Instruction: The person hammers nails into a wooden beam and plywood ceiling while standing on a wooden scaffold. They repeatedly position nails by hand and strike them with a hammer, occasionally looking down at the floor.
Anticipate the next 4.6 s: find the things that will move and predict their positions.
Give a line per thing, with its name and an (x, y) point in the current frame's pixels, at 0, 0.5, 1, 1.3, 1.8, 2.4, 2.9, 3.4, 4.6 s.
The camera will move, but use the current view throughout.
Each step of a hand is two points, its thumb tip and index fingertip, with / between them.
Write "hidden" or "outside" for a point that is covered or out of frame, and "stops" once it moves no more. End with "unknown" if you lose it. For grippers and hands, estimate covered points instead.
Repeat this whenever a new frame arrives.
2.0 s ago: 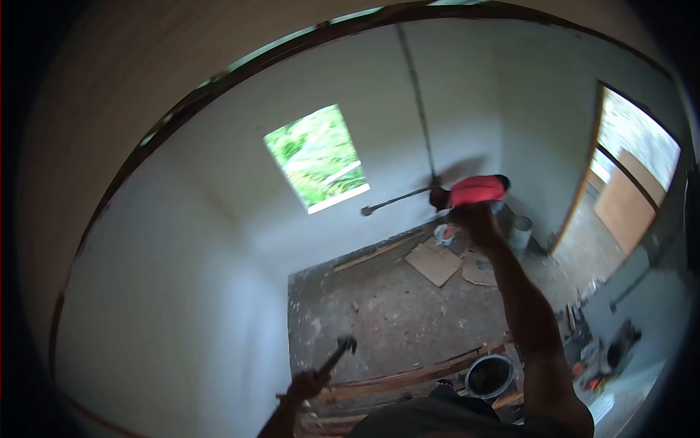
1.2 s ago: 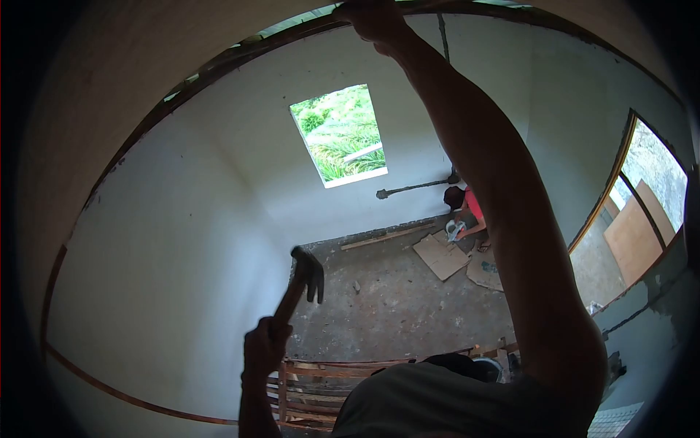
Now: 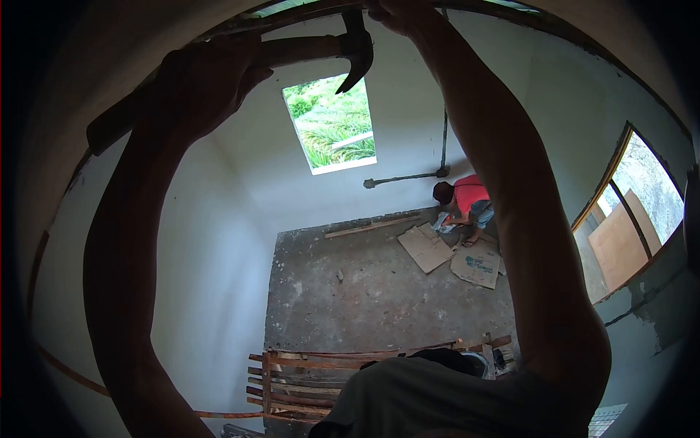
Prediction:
claw hammer with wooden handle: (260, 55) (264, 46) (269, 41) (273, 41) (280, 65) (284, 47) (293, 80) (283, 69) (295, 29)
left hand: (257, 71)/(261, 32) (262, 62)/(264, 26) (266, 55)/(270, 17) (262, 52)/(263, 15) (264, 73)/(263, 39) (272, 67)/(270, 33) (279, 90)/(272, 62) (277, 66)/(265, 44) (289, 46)/(266, 36)
right hand: outside outside outside outside outside outside (456, 212)/(458, 216) (468, 309)/(466, 305) (446, 333)/(445, 327)

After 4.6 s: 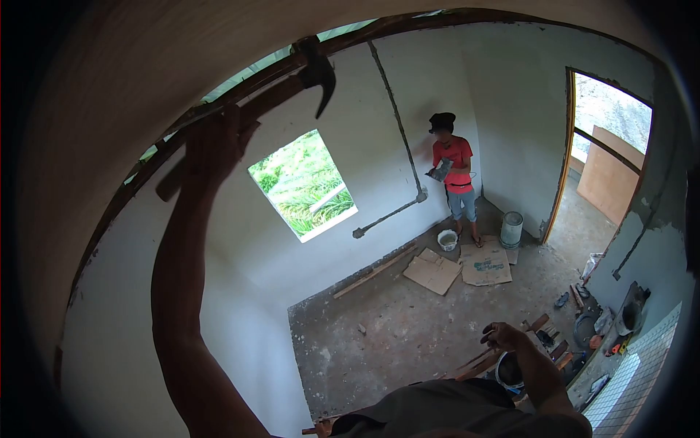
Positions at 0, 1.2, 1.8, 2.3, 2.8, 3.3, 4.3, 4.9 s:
claw hammer with wooden handle: (256, 107) (351, 53) (352, 99) (346, 67) (354, 64) (353, 56) (372, 97) (364, 64)
left hand: (256, 126)/(232, 121) (353, 73)/(329, 56) (343, 117)/(318, 106) (339, 82)/(319, 59) (354, 75)/(337, 47) (357, 74)/(337, 50) (362, 103)/(343, 81) (360, 81)/(342, 64)
right hand: (487, 337)/(484, 333) (493, 278)/(494, 278) (451, 91)/(445, 93) (394, 22)/(397, 23) (399, 23)/(405, 23) (396, 20)/(406, 21) (417, 15)/(415, 15) (479, 174)/(474, 178)

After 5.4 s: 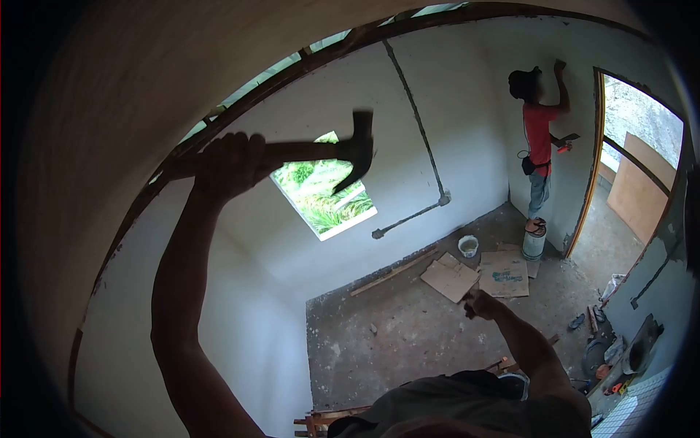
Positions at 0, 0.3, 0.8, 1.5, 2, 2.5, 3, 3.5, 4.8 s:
claw hammer with wooden handle: (278, 152) (275, 128) (261, 120) (239, 161) (171, 284) (141, 259) (137, 245) (138, 240) (189, 309)
left hand: (269, 153)/(248, 138) (272, 144)/(248, 129) (264, 146)/(242, 134) (236, 184)/(214, 176) (175, 295)/(158, 292) (144, 269)/(128, 263) (139, 255)/(127, 240) (141, 254)/(130, 240) (198, 327)/(189, 324)
right hand: (466, 302)/(462, 300) (468, 320)/(465, 321) (467, 332)/(466, 333) (452, 302)/(453, 306) (188, 195)/(191, 192) (157, 178)/(158, 167) (152, 173)/(156, 164) (149, 174)/(154, 167) (248, 228)/(248, 227)

